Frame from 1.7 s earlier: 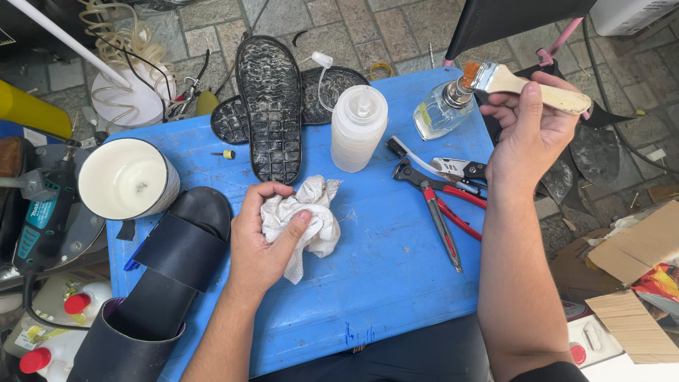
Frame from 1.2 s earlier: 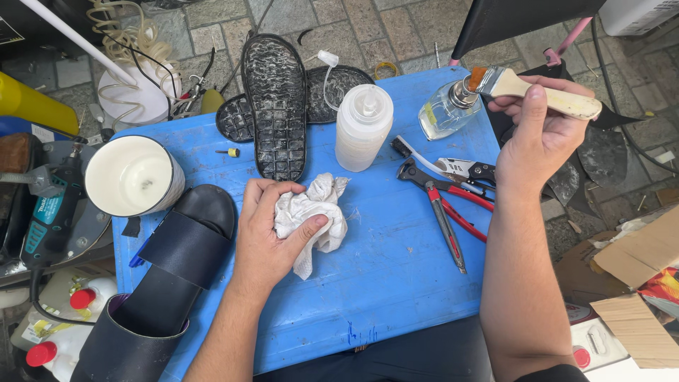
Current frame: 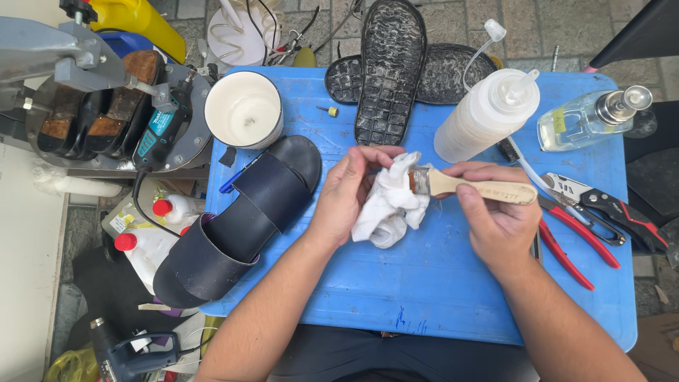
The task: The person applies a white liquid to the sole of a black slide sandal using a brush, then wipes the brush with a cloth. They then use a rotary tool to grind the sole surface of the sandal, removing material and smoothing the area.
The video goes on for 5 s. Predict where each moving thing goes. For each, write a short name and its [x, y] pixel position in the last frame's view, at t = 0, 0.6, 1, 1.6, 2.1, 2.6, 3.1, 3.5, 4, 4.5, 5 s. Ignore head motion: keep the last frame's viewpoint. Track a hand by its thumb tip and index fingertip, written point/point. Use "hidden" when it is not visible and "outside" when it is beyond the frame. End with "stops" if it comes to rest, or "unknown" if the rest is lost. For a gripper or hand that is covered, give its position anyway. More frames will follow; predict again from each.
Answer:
wooden-handled paintbrush: [467, 188] [464, 185] [468, 192] [477, 189] [488, 195] [448, 210] [434, 202] [436, 192] [287, 214] [372, 209] [443, 278]
crumpled white cloth: [390, 202] [394, 212] [397, 215] [410, 212] [294, 340] [184, 362] stops
black slide sandal with navy strap: [217, 246] [217, 246] [217, 246] [217, 246] [217, 246] [217, 246] [217, 246] [217, 246] [229, 251] [157, 303] [298, 222]
black slide sandal with navy strap: [261, 198] [261, 198] [261, 198] [261, 198] [261, 198] [261, 198] [261, 198] [261, 198] [268, 207] [328, 203] [420, 255]
left hand: [372, 156]/[389, 162] [406, 183]/[405, 167] [413, 193]/[408, 187] [414, 187]/[415, 175] outside/[242, 368] outside/[137, 369] outside outside [242, 300]/[182, 235] [162, 371]/[72, 309] [301, 268]/[263, 205]
right hand: [462, 187]/[471, 173] [470, 185]/[472, 173] [468, 190]/[473, 183] [480, 187]/[489, 180] [521, 194]/[496, 193] [454, 199]/[462, 198] [443, 199]/[450, 190] [449, 183]/[453, 185] [275, 218]/[278, 198] [354, 183]/[359, 193] [463, 195]/[434, 194]

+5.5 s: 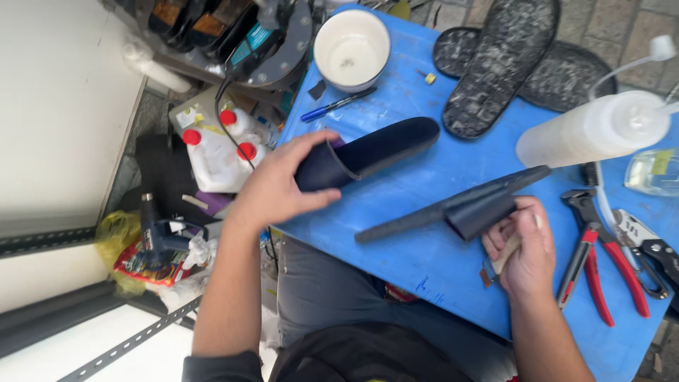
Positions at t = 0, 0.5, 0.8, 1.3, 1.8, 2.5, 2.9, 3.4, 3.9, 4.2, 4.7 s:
wooden-handled paintbrush: [505, 255] [538, 235] [514, 214] [510, 218] [507, 220] [501, 222] stops
black slide sandal with navy strap: [361, 156] [346, 158] [333, 157] [344, 139] [356, 142] [356, 142] [356, 142] [356, 142] [356, 142] [371, 133] [367, 163]
black slide sandal with navy strap: [456, 206] [462, 220] [444, 213] [441, 208] [447, 211] [450, 189] stops
teal and black rotary tool: [250, 45] [250, 45] [250, 45] [250, 45] [256, 49] [223, 137] [356, 249] [459, 215] [443, 220] [447, 220] [442, 233]
left hand: [332, 199]/[330, 139] [305, 147]/[306, 145] [279, 152]/[278, 134] [324, 191]/[288, 127] [264, 72]/[234, 53] [228, 174]/[207, 157] [337, 308]/[325, 248] [394, 279]/[408, 246] [405, 291]/[413, 249] [343, 176]/[330, 155] [356, 160]/[356, 140]
right hand: [530, 210]/[510, 217] [502, 215]/[517, 201] [481, 191]/[501, 175] [500, 216]/[523, 194] [460, 219]/[471, 171] [449, 225]/[463, 182] [361, 286]/[362, 214] [481, 217]/[437, 177] [469, 208]/[420, 188] [452, 220]/[440, 186] [426, 257]/[435, 208]

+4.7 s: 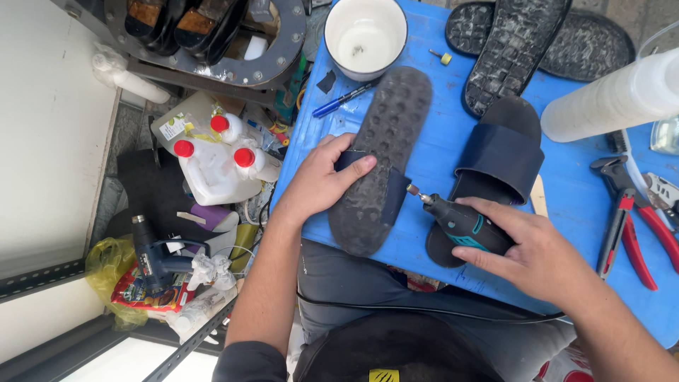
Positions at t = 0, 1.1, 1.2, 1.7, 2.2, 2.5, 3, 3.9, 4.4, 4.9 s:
black slide sandal with navy strap: [380, 161] [390, 173] [390, 174] [389, 174] [388, 176] stops
teal and black rotary tool: [472, 228] [456, 222] [452, 231] [453, 229] [455, 228] stops
left hand: [376, 161]/[371, 139] [389, 177]/[386, 116] stops
right hand: [460, 256]/[462, 204] [449, 249]/[452, 197] [445, 255]/[446, 203] [446, 254]/[446, 202] [450, 252]/[450, 201] stops

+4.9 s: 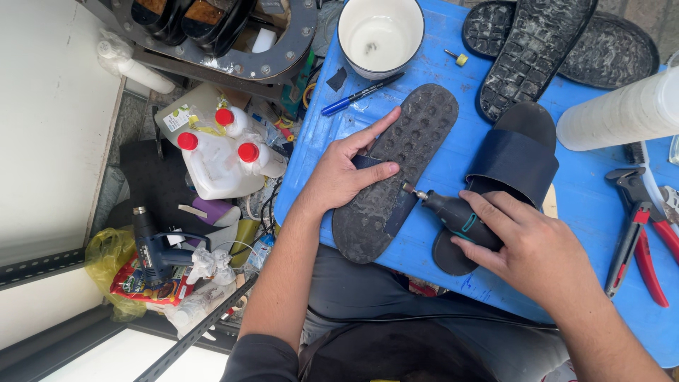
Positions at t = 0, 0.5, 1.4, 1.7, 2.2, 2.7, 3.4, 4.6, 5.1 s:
teal and black rotary tool: [467, 222] [466, 222] [465, 227] [462, 232] [466, 229] [466, 229] [462, 236] [460, 234] [458, 231]
left hand: [400, 173]/[399, 113] [401, 172]/[398, 113] [400, 171]/[398, 110] [400, 171]/[397, 111] [399, 169]/[396, 112] [398, 169]/[397, 112] [398, 169]/[396, 112] [397, 164]/[394, 110] [399, 157]/[397, 99]
right hand: [459, 247]/[466, 196] [456, 245]/[462, 194] [457, 251]/[462, 199] [457, 256]/[458, 204] [457, 254]/[460, 203] [459, 253]/[462, 203] [457, 259]/[459, 207] [453, 259]/[457, 210] [448, 257]/[447, 201]

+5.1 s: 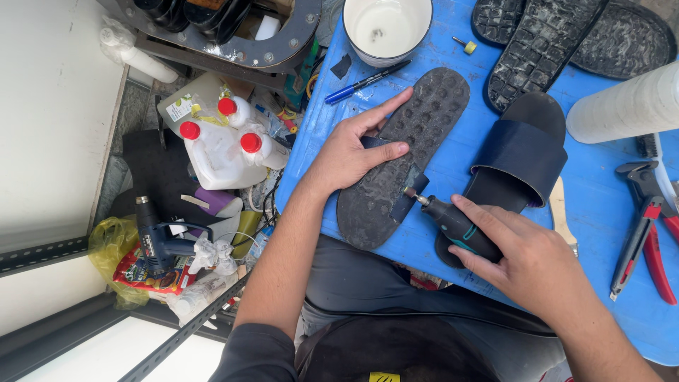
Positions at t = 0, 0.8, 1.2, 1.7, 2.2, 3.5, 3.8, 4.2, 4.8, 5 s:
teal and black rotary tool: [467, 229] [466, 233] [466, 234] [467, 234] [467, 232] [461, 244] stops
right hand: [456, 255]/[456, 198] [454, 255]/[453, 202] [453, 256]/[450, 201] [453, 258]/[450, 200] [457, 257]/[451, 199] [454, 266]/[444, 212] stops

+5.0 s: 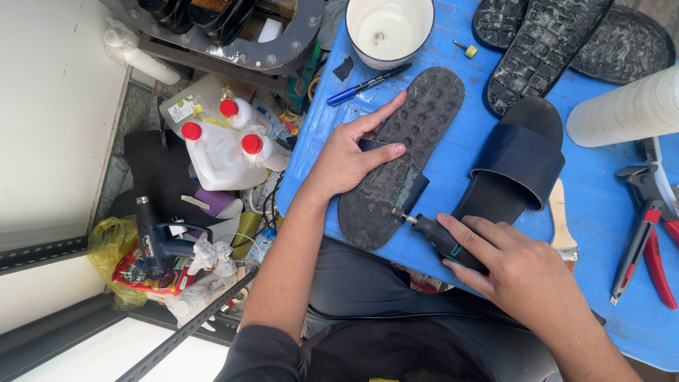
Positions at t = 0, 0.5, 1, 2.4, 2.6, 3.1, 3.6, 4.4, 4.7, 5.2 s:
teal and black rotary tool: [456, 244] [456, 244] [453, 246] [469, 222] [469, 222] [465, 224] [465, 228] [461, 232] stops
right hand: [448, 267]/[441, 214] [447, 267]/[438, 213] [447, 267]/[438, 215] [457, 247]/[463, 190] [455, 246]/[461, 189] [450, 249]/[454, 190] [452, 251]/[453, 193] [450, 256]/[448, 202] [448, 260]/[442, 207] [452, 261]/[450, 207]

